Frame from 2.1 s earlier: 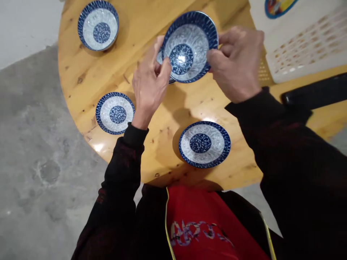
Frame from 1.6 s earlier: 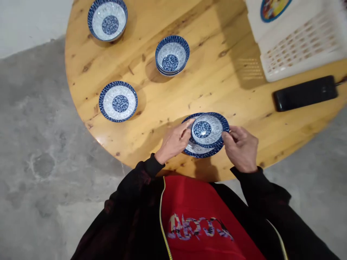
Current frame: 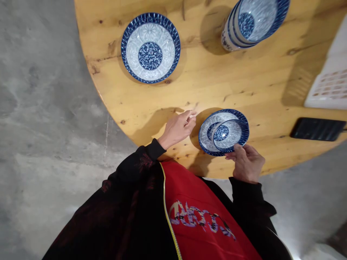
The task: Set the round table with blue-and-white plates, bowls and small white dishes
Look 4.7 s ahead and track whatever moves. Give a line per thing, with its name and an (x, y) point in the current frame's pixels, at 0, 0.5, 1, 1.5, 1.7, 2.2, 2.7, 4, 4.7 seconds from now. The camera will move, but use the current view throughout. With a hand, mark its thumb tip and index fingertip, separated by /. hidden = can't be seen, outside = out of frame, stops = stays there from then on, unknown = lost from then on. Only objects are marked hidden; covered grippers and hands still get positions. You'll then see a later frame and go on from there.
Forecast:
blue-and-white bowl: (229, 134) (219, 132) stops
blue-and-white bowl: (261, 18) (261, 18) (261, 18) (261, 18) (261, 18) (261, 18) (261, 18) (240, 17) outside
left hand: (193, 119)/(198, 116) (195, 125)/(200, 122) (172, 149)/(175, 143) (169, 194)/(173, 185) (167, 198)/(172, 188) (101, 174)/(110, 163) (95, 152)/(106, 146) unknown
right hand: (234, 143)/(235, 147) (229, 163)/(225, 162) (201, 176)/(198, 171) (182, 201)/(179, 189) (177, 204)/(174, 192) (122, 181)/(123, 173) (114, 164)/(117, 157) (244, 35)/(243, 41) (251, 29)/(261, 29)

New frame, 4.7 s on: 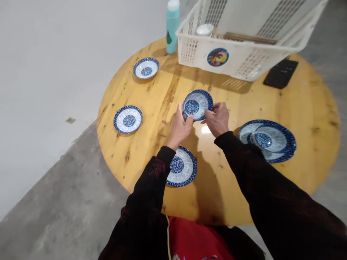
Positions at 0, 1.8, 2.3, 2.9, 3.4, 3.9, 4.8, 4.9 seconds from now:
blue-and-white bowl: (197, 105) (182, 168) (182, 168) (177, 168) stops
left hand: (191, 113)/(184, 104) (175, 157)/(179, 152) (175, 158)/(180, 154) (150, 162)/(154, 164) (145, 191)/(150, 192) (122, 184)/(149, 171) (137, 203)/(175, 200) (137, 204)/(175, 200)
right hand: (207, 111)/(208, 106) (190, 178)/(195, 176) (190, 177)/(195, 175) (196, 196)/(201, 192) (164, 213)/(170, 207) (171, 211)/(174, 204) (153, 226)/(171, 194) (152, 226)/(170, 196)

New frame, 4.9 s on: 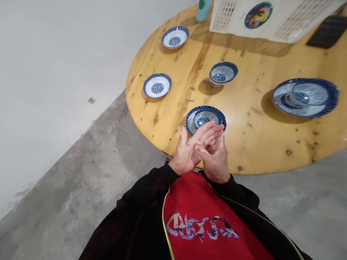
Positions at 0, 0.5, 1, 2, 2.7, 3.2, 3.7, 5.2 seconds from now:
left hand: (182, 126)/(216, 121) (177, 128)/(210, 126) (179, 129)/(212, 129) (190, 130)/(218, 130) (178, 138)/(204, 135) (138, 137)/(159, 135) (109, 137)/(130, 136) (123, 78)/(135, 86)
right hand: (194, 145)/(209, 125) (191, 145)/(201, 128) (192, 143)/(195, 134) (198, 144)/(200, 135) (187, 149)/(188, 139) (146, 146)/(153, 138) (118, 146)/(125, 144) (122, 90)/(127, 96)

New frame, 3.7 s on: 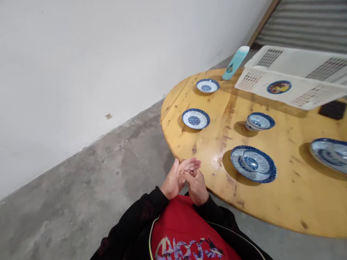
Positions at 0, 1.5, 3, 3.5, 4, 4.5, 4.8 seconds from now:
blue-and-white bowl: (260, 121) (260, 121) (260, 121) (263, 117) (268, 112) (237, 101) (208, 110)
left hand: (177, 158)/(198, 160) (176, 103)/(187, 111) (212, 91)/(212, 100) (251, 103)/(252, 107) (256, 105)/(263, 104) (231, 94)/(226, 97) (205, 104)/(201, 105)
right hand: (180, 170)/(182, 169) (174, 112)/(174, 118) (221, 107)/(222, 113) (266, 120)/(269, 125) (267, 121)/(272, 122) (236, 111)/(242, 109) (208, 115)/(211, 117)

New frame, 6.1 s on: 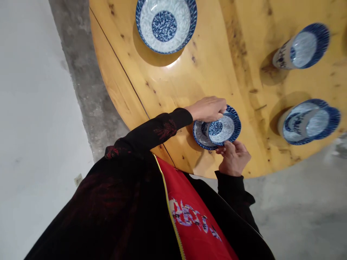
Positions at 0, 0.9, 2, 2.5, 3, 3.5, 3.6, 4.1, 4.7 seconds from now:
blue-and-white bowl: (222, 126) (222, 128) (222, 128) (214, 128) stops
blue-and-white bowl: (304, 48) (304, 48) (304, 48) (304, 48) (304, 48) (264, 67) (248, 78) (184, 148) (175, 156)
left hand: (218, 115)/(218, 120) (217, 114)/(220, 117) (218, 114)/(220, 117) (224, 99)/(220, 104) (228, 89)/(228, 93) (227, 85)/(219, 84) (228, 85)/(217, 80) (171, 145)/(173, 140) (161, 153)/(166, 147)
right hand: (225, 142)/(226, 142) (224, 143)/(225, 144) (224, 142)/(225, 144) (259, 123)/(254, 125) (291, 64)/(290, 66) (258, 82)/(258, 83) (248, 91)/(245, 93) (184, 152)/(185, 149) (179, 163)/(178, 161)

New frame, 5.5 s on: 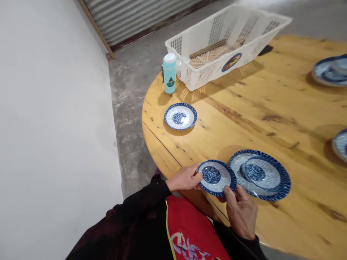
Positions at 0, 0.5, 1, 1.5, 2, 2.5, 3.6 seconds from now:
blue-and-white bowl: (216, 178) (183, 119) (180, 114) (179, 114) (179, 114) (179, 114) (176, 113)
left hand: (200, 175)/(205, 176) (178, 115)/(173, 121) (176, 111)/(177, 113) (177, 110)/(179, 112) (176, 111)/(179, 112) (179, 109)/(179, 111) (168, 105)/(171, 109)
right hand: (224, 185)/(224, 189) (191, 130)/(192, 131) (187, 122)/(189, 123) (186, 123)/(189, 123) (186, 123)/(190, 124) (185, 120)/(189, 124) (182, 148)/(187, 151)

